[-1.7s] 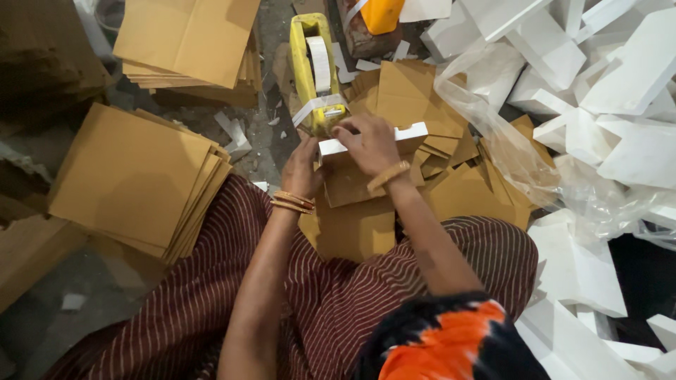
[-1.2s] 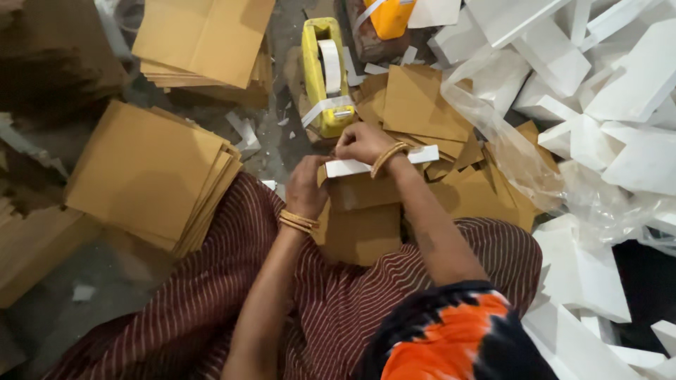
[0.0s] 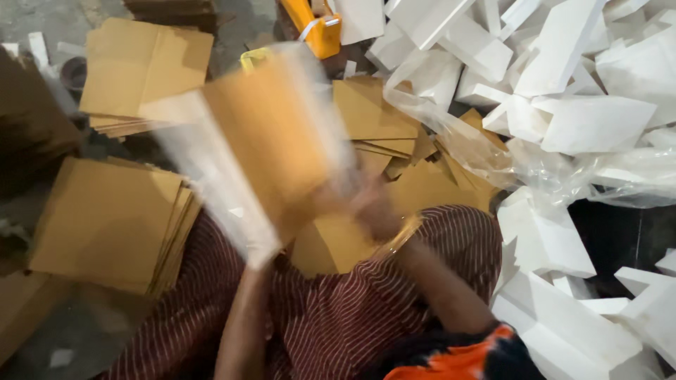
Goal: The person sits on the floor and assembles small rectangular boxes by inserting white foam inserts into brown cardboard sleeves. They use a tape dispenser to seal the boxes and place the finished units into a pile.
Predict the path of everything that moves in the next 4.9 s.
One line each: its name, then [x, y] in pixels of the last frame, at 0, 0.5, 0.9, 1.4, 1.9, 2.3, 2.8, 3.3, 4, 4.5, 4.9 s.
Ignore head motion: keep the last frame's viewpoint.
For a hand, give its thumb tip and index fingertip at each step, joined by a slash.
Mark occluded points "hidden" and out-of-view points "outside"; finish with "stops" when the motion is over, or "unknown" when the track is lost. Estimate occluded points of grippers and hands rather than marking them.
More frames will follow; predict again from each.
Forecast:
white L-shaped foam insert: [431, 18] [431, 18] [431, 18] [427, 27] [305, 216] [304, 238] [297, 237] [301, 225] [309, 210] [311, 200] [313, 200]
large brown cardboard sheet: [330, 245] [330, 245] [330, 245] [330, 245] [330, 245] [295, 194] [297, 192] [299, 197] hidden hidden hidden
clear plastic bag: [475, 148] [475, 148] [475, 148] [475, 148] [475, 148] [475, 148] [475, 148] [475, 148] [475, 148] [465, 123] [453, 140]
left hand: [301, 215]/[283, 185] [303, 216]/[289, 180] [308, 215]/[292, 178] [300, 214]/[283, 178] [262, 199]/[263, 173] [266, 201]/[266, 172] [267, 195]/[268, 174] [289, 222]/[283, 203] [286, 207]/[279, 191] [289, 203]/[279, 185] [279, 205]/[280, 185]
right hand: [346, 177]/[347, 169] [336, 84]/[331, 61] [423, 25]/[441, 5] [452, 28]/[471, 15] [346, 199]/[330, 184] [338, 225]/[321, 213] [321, 215]/[305, 204] [320, 212]/[309, 185] [353, 156]/[345, 145] [384, 110]/[398, 61] [383, 109]/[377, 82]

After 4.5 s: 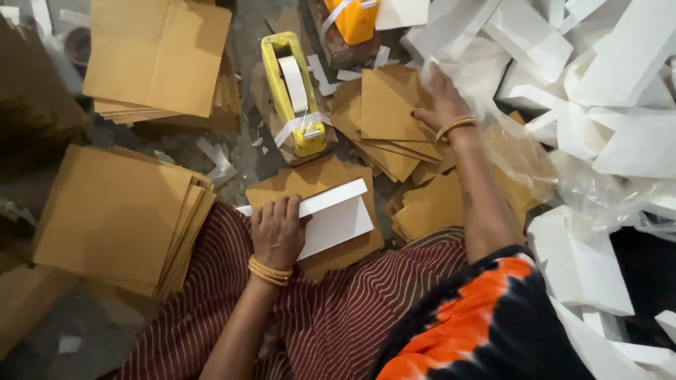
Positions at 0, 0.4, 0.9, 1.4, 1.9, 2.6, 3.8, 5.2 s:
white L-shaped foam insert: [330, 215] [332, 214] [328, 216] [315, 225] [307, 215] [319, 208] [306, 194] [297, 202]
small brown cardboard sheet: [399, 103] [399, 105] [398, 112] [339, 253] [316, 238] [326, 233] [318, 221] [315, 223]
clear plastic bag: [507, 142] [493, 164] stops
left hand: [305, 216]/[297, 197] [294, 216]/[297, 195] [305, 214]/[295, 197] [301, 228]/[290, 205] [303, 222]/[295, 201] [292, 237]/[291, 212] [295, 220]/[260, 198] [289, 207]/[286, 189]
right hand: [414, 115]/[434, 62] [412, 113]/[408, 83] [414, 119]/[410, 99] [370, 250]/[359, 243] [320, 229]/[303, 210] [338, 224]/[364, 165] [337, 208]/[355, 172] [342, 143]/[335, 137]

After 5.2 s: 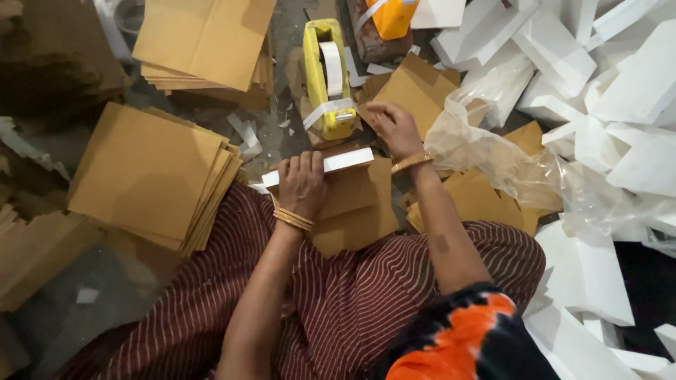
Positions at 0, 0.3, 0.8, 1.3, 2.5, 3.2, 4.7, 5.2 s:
white L-shaped foam insert: [327, 165] [329, 162] [328, 158] [327, 158] [337, 177] [341, 162] [377, 159] [376, 165]
small brown cardboard sheet: [338, 192] [337, 191] [335, 189] [339, 189] [343, 207] [351, 190] [370, 191] [373, 193]
left hand: [318, 170]/[317, 152] [318, 171]/[316, 154] [319, 169]/[316, 145] [319, 170]/[317, 148] [324, 183]/[330, 165] [305, 179]/[309, 159] [340, 180]/[335, 152] [343, 181]/[330, 163]
right hand: [375, 116]/[368, 110] [344, 110]/[344, 114] [359, 167]/[356, 168] [372, 165]/[373, 156] [372, 158]/[372, 144] [364, 110]/[359, 104] [354, 144]/[362, 141] [344, 155]/[351, 154]

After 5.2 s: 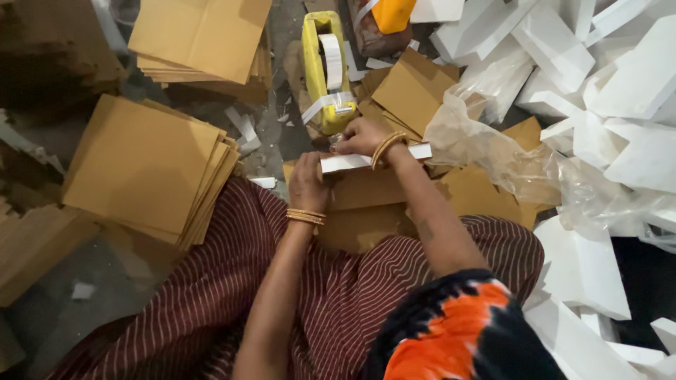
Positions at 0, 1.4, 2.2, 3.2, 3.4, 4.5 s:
white L-shaped foam insert: [370, 159] [308, 163] [307, 154] [308, 160] [308, 161] [316, 179]
small brown cardboard sheet: [368, 188] [324, 184] [327, 180] [329, 186] [329, 186] [329, 202]
left hand: [337, 175]/[323, 157] [314, 167]/[316, 147] [318, 167]/[314, 136] [320, 172]/[321, 149] [321, 167]/[323, 145] [334, 177]/[335, 166]
right hand: [337, 150]/[345, 149] [383, 185]/[393, 171] [354, 163]/[351, 158] [340, 132]/[337, 133] [339, 131]/[334, 134] [358, 162]/[355, 144]

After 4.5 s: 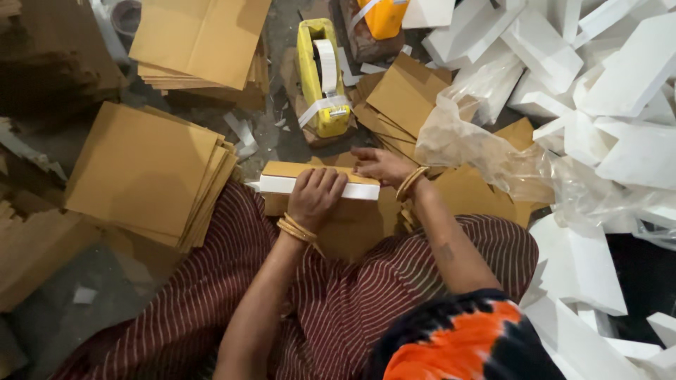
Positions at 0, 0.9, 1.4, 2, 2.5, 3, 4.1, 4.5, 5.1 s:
white L-shaped foam insert: [320, 188] [353, 157] [368, 155] [378, 152] [380, 152] [376, 164] [385, 133] hidden hidden
small brown cardboard sheet: [333, 210] [353, 188] [365, 187] [382, 183] [370, 186] [372, 192] [374, 173] hidden hidden
left hand: [337, 186]/[339, 176] [306, 178]/[315, 154] [334, 170]/[337, 148] [346, 170]/[341, 148] [337, 173]/[331, 153] [340, 179]/[333, 160] [320, 188]/[311, 171] [337, 201]/[331, 169] [339, 209]/[336, 163]
right hand: [361, 171]/[358, 153] [406, 157]/[403, 137] [352, 129]/[352, 127] [349, 181]/[346, 183] [364, 149]/[369, 142] [341, 151]/[350, 152] [418, 174]/[426, 146] [302, 210]/[301, 192] [440, 44]/[427, 54]

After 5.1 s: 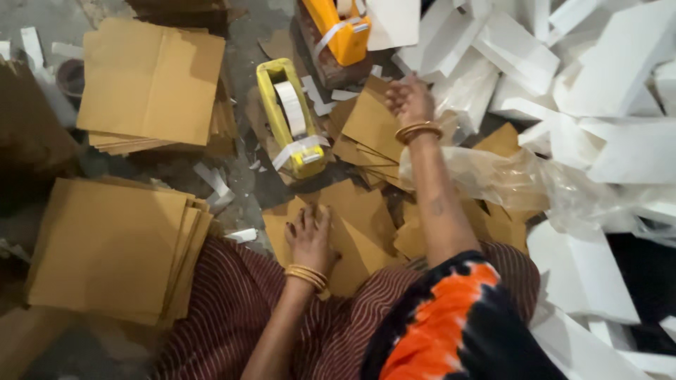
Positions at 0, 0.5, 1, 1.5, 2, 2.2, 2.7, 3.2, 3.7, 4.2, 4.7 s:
white L-shaped foam insert: [393, 22] [395, 30] [426, 143] [390, 246] [360, 254] [364, 251] [333, 241] [334, 251] stops
large brown cardboard sheet: [340, 248] [340, 248] [340, 248] [327, 247] [321, 226] hidden hidden hidden hidden hidden hidden
clear plastic bag: [491, 177] [491, 177] [491, 177] [491, 177] [491, 177] [491, 177] [491, 177] [491, 177] [491, 177] [491, 177] [540, 168]
left hand: [338, 253]/[326, 207] [332, 253]/[323, 210] [330, 256]/[307, 216] [316, 256]/[294, 234] [306, 239]/[300, 232] [348, 243]/[333, 247] [308, 238]/[309, 221] [325, 248]/[312, 217] [323, 248]/[307, 224] stops
right hand: [412, 71]/[400, 81] [414, 22]/[412, 38] [409, 197]/[447, 182] [371, 303]/[377, 284] [349, 318]/[331, 295] [341, 316]/[324, 297] [381, 243]/[383, 224] [347, 244]/[358, 191] [352, 224]/[349, 209] [380, 185]/[380, 184] [505, 124]/[526, 107]

